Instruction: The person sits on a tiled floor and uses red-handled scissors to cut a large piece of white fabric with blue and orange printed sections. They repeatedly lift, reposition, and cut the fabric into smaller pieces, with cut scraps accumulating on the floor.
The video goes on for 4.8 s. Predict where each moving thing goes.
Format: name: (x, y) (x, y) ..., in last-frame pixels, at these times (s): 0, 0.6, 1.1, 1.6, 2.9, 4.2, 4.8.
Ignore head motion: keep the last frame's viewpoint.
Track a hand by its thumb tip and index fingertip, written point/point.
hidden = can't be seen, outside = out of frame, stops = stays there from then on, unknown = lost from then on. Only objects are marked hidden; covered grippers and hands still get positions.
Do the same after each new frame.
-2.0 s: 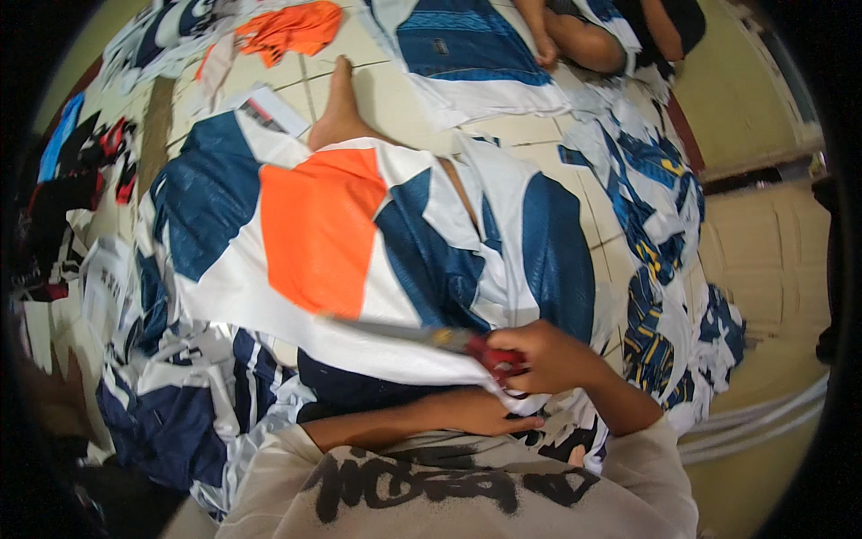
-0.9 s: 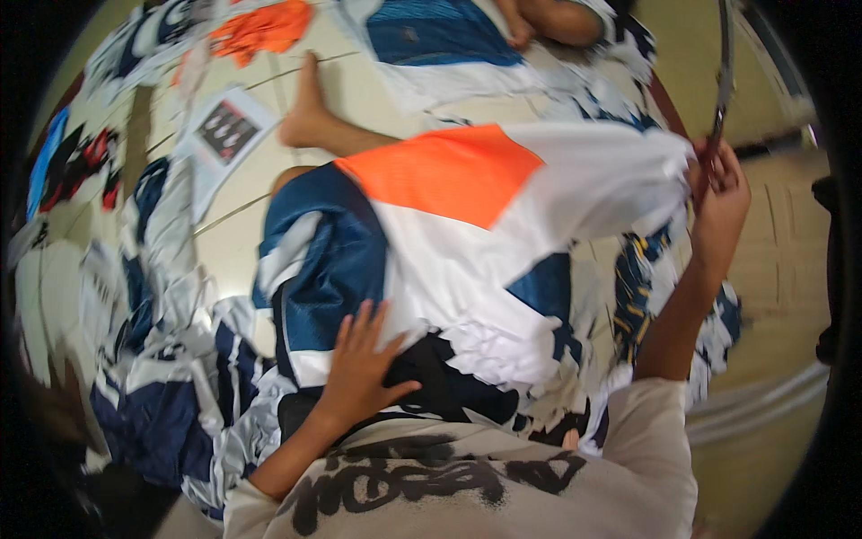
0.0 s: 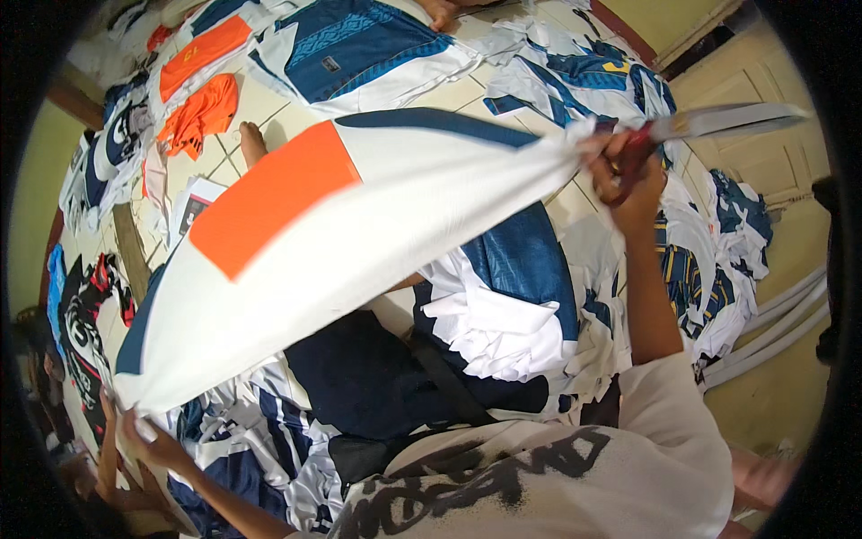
red-handled scissors: (667, 129) (570, 193) (480, 360) (464, 340) (402, 172) (442, 354) (391, 327)
white fabric with orange panel: (317, 222) (316, 225) (313, 227) (323, 239) (371, 244) (390, 266) (382, 251)
left hand: (136, 417)/(128, 410) (414, 286)/(429, 284) (369, 240)/(402, 228) (416, 292)/(461, 274) (524, 366)/(538, 333) (513, 438)/(532, 390) (340, 371)/(334, 360)
right hand: (584, 152)/(604, 146) (552, 268)/(571, 225) (562, 405)/(513, 412) (498, 394)/(492, 404) (428, 177)/(431, 218) (509, 390)/(498, 362) (429, 390)/(430, 352)

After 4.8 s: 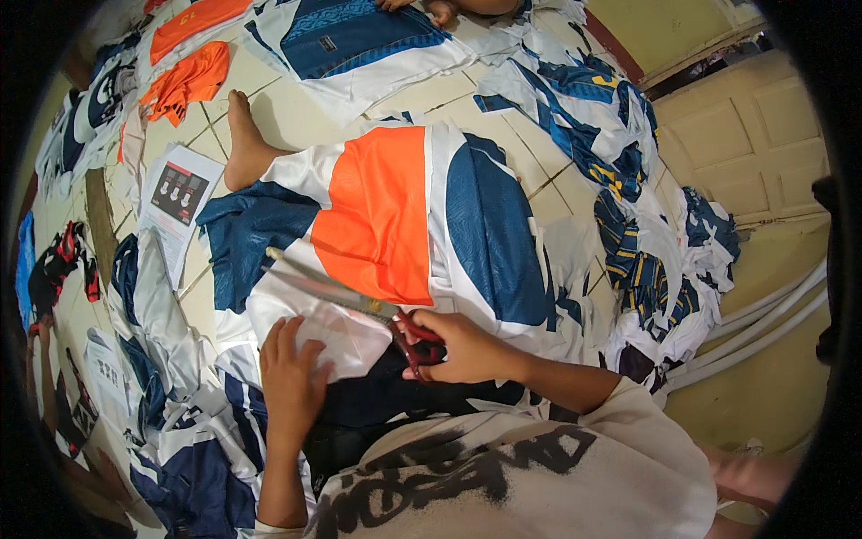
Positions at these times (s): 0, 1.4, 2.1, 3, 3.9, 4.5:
red-handled scissors: (374, 309) (420, 144) (409, 355) (421, 321) (361, 239) (336, 200)
white fabric with orange panel: (370, 229) (328, 176) (320, 180) (331, 189) (339, 208) (340, 206)
left hand: (318, 353)/(314, 341) (392, 365)/(374, 325) (305, 251)/(339, 220) (367, 288)/(414, 263) (460, 335)/(465, 310) (488, 348)/(499, 312)
right hand: (412, 375)/(414, 336) (439, 203)/(452, 181) (464, 390)/(453, 407) (456, 358)/(463, 379) (387, 255)/(410, 283) (352, 202)/(374, 236)

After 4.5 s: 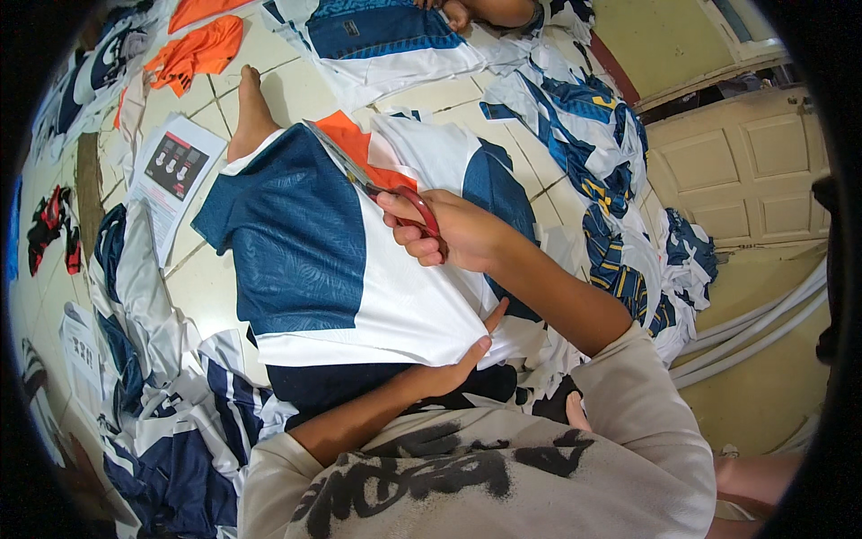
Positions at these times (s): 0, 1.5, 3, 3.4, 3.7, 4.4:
red-handled scissors: (364, 183) (406, 95) (531, 204) (547, 192) (354, 215) (513, 157)
white fabric with orange panel: (343, 195) (126, 93) (203, 0) stops
bunch of white and blue fabric pieces: (478, 182) (478, 182) (479, 200) (494, 177) (506, 199) (532, 232)
right hand: (382, 186)/(397, 224) (409, 95)/(405, 120) (493, 233)/(518, 227) (516, 205)/(537, 197) (384, 243)/(396, 209) (508, 191)/(522, 179)

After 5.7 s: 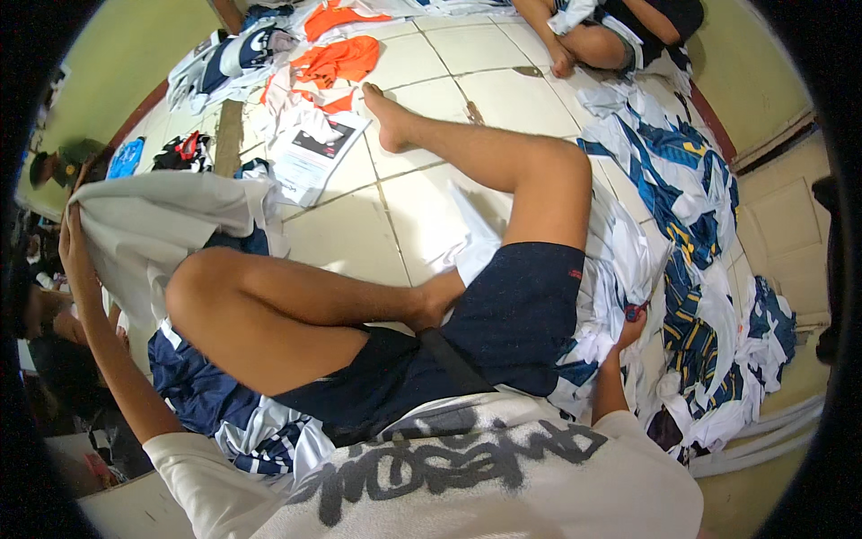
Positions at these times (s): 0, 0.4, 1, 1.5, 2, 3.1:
red-handled scissors: (642, 299) (662, 278) (699, 230) (663, 265) (722, 194) (576, 218)
large white fabric with blue panels: (168, 229) (149, 250) (173, 241) (420, 210) (465, 211) (475, 187)
left hand: (73, 211)/(77, 202) (93, 222)/(96, 218) (128, 199)/(130, 188) (591, 344)/(613, 257) (268, 245)/(267, 240) (319, 228)/(317, 215)
right hand: (623, 308)/(639, 308) (599, 244)/(604, 236) (678, 229)/(678, 235) (619, 275)/(609, 264) (690, 210)/(695, 212) (559, 247)/(578, 225)

